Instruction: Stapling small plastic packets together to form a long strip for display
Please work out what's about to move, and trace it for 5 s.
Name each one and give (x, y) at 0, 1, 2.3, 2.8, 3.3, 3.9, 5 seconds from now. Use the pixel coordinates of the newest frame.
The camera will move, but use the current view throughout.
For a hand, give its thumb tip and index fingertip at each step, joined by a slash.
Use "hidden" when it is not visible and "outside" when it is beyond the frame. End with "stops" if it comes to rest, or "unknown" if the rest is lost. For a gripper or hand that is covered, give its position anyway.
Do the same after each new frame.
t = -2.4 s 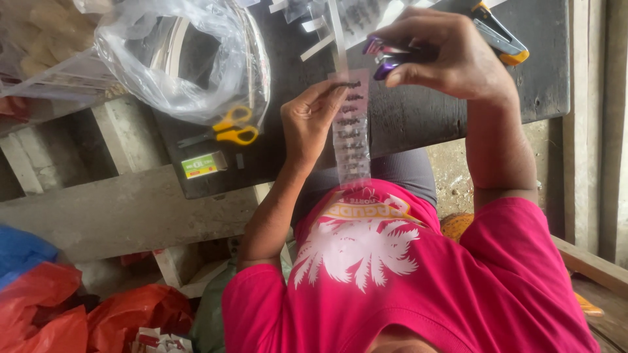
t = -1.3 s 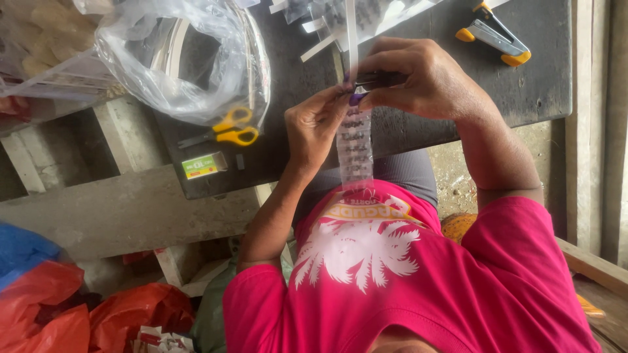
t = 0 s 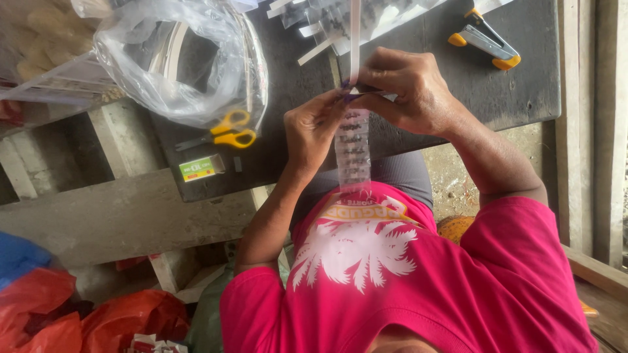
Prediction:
long strip of clear packets on a paper backing: (353, 135) (349, 129) (348, 128) (347, 127) (346, 130) stops
small purple stapler: (368, 90) (410, 94) stops
left hand: (346, 105)/(348, 89) (340, 101)/(339, 92) (342, 97)/(342, 92) (341, 101)/(339, 95) (340, 101)/(340, 97) (335, 105)/(335, 99) (337, 107)/(336, 101)
right hand: (351, 100)/(346, 82) outside unknown

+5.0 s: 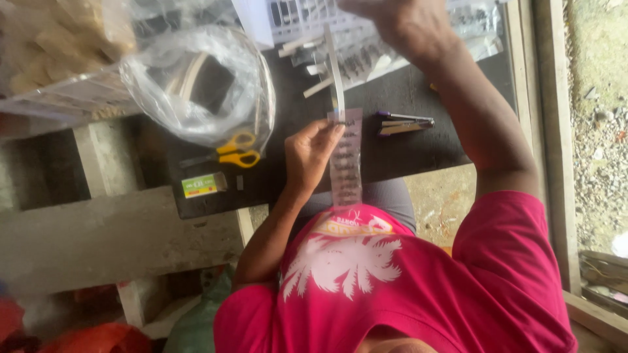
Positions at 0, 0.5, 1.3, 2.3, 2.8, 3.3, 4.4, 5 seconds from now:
long strip of clear packets on a paper backing: (345, 154) (347, 154) (348, 151) (349, 152) (349, 153) (349, 153) (349, 153) (355, 145)
small clear packet with dark contents: hidden (363, 68) (347, 106) (347, 111) (346, 114) (344, 114) (345, 115) (352, 105)
left hand: (342, 130)/(340, 126) (342, 130)/(341, 127) (344, 127)/(342, 122) (336, 121)/(341, 116) (340, 123)/(341, 119) (333, 121)/(339, 115) (335, 122)/(341, 118) (338, 129)/(345, 126)
right hand: (345, 8)/outside (371, 64)/(369, 53) (347, 102)/(353, 96) (337, 108)/(345, 98) (339, 111)/(342, 94) (344, 108)/(346, 89) (339, 108)/(347, 105) (352, 99)/(360, 103)

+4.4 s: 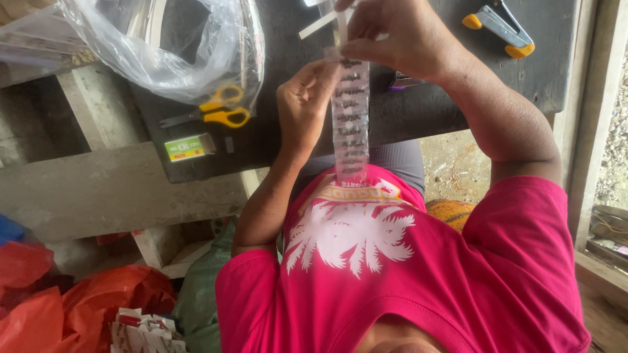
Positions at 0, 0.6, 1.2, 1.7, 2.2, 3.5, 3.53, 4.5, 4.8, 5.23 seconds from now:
long strip of clear packets on a paper backing: (351, 113) (359, 102) (357, 109) (356, 110) (355, 110) (349, 108) (348, 108) (352, 112) stops
small purple stapler: (409, 81) (409, 81) (409, 81) (409, 81) (409, 81) (417, 66) (418, 63) (380, 57) (378, 57) (373, 61)
small clear packet with dark contents: (348, 62) (358, 48) (356, 54) (358, 56) (358, 56) (347, 52) (346, 51) hidden hidden hidden
left hand: (334, 72)/(343, 67) (339, 82)/(348, 77) (327, 67)/(344, 61) (351, 62)/(354, 56) (351, 63)/(352, 55) (340, 62)/(342, 53) (340, 63)/(341, 53) (351, 76)/(349, 61) stops
right hand: (341, 52)/(352, 48) (358, 38)/(369, 45) (354, 42)/(364, 41) (350, 42)/(361, 41) (350, 42)/(359, 40) (402, 80)/(412, 49) (404, 78)/(414, 48) (362, 84)/(353, 43) (357, 81)/(352, 52) (353, 77)/(351, 52)

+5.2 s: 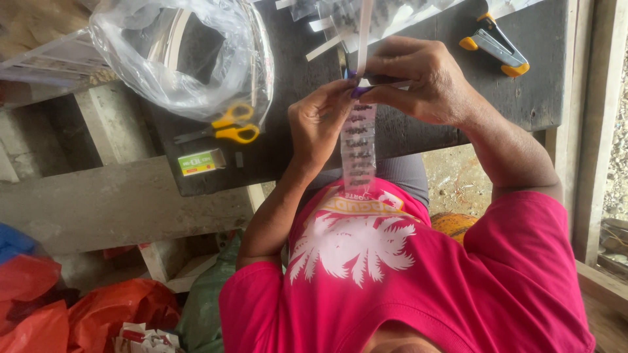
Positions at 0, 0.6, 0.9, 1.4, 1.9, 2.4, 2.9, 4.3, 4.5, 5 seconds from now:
long strip of clear packets on a paper backing: (358, 130) (357, 124) (357, 127) (358, 127) (365, 130) (376, 132) (398, 87) (381, 83) stops
small purple stapler: (378, 82) (415, 78) (416, 74) (423, 82) stops
small clear packet with dark contents: hidden hidden hidden hidden hidden outside outside (403, 11) (399, 14) (397, 17)
left hand: (355, 96)/(354, 84) (349, 93)/(352, 84) (351, 91)/(351, 82) (354, 93)/(353, 82) (357, 93)/(355, 83) (370, 93)/(367, 82) (403, 28)/(405, 17) (390, 35)/(391, 28) (391, 37)/(393, 25) (381, 37)/(390, 31)
right hand: (360, 97)/(357, 75) (391, 102)/(398, 61) (404, 81)/(408, 30) outside outside outside outside outside outside/(401, 2) (397, 2)/(403, 5)

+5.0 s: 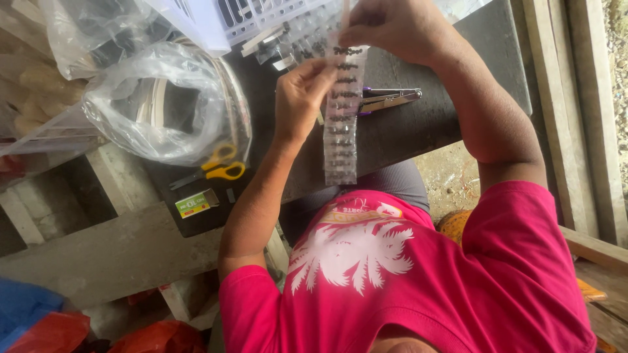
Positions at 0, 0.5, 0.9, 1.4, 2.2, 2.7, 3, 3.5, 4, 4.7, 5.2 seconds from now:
small purple stapler: (390, 99) (390, 99) (390, 99) (390, 99) (390, 99) (397, 57) (381, 17) (352, 24) (354, 28) (357, 24) (370, 38)
small clear packet with dark contents: (347, 50) (344, 57) (344, 59) (343, 61) (336, 59) (337, 61) (335, 62) (336, 63) (337, 64) (334, 62) (340, 59)
left hand: (333, 73)/(341, 65) (332, 64)/(339, 61) (337, 67)/(338, 62) (336, 68)/(337, 60) stops
right hand: (345, 38)/(351, 40) (337, 44)/(348, 53) (335, 47)/(342, 54) (334, 49)/(344, 57) (377, 105)/(376, 73) (387, 78)/(393, 49) (353, 52)/(358, 29) (327, 52)/(340, 50) (330, 50)/(345, 53) (334, 59)/(340, 29) (355, 73)/(349, 23)

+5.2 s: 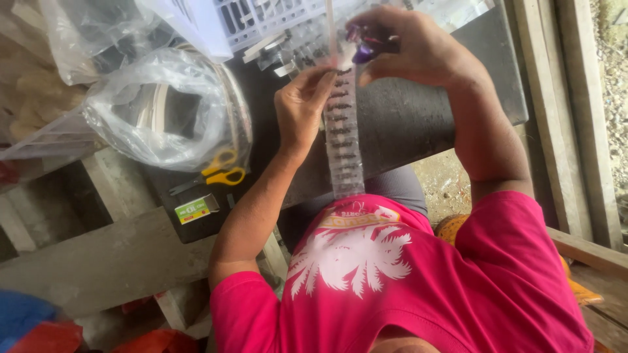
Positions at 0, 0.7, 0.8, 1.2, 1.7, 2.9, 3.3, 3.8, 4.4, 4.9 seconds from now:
long strip of clear packets on a paper backing: (342, 127) (361, 128) (360, 128) (359, 126) (348, 128) stops
small purple stapler: (371, 46) (373, 34) (372, 34) (372, 34) (360, 31) (364, 36) (377, 55) (370, 66) (363, 65) (357, 67)
small clear packet with dark contents: (342, 67) (357, 70) (357, 71) (355, 69) (346, 66) (343, 70) (345, 67) hidden hidden hidden
left hand: (334, 78)/(335, 69) (352, 76)/(352, 67) (351, 75)/(352, 68) (346, 74)/(346, 65) (317, 68)/(335, 63) (337, 82)/(338, 74) (338, 80)/(339, 71) (342, 81)/(344, 70) (340, 81)/(339, 68) (338, 80)/(338, 68)
right hand: (358, 80)/(351, 32) (351, 61)/(362, 18) (349, 62)/(363, 16) (351, 58)/(361, 20) (335, 61)/(343, 51) (342, 65)/(351, 53) (367, 84)/(357, 45) (356, 93)/(348, 57) (346, 88)/(339, 61) (338, 82)/(335, 61)

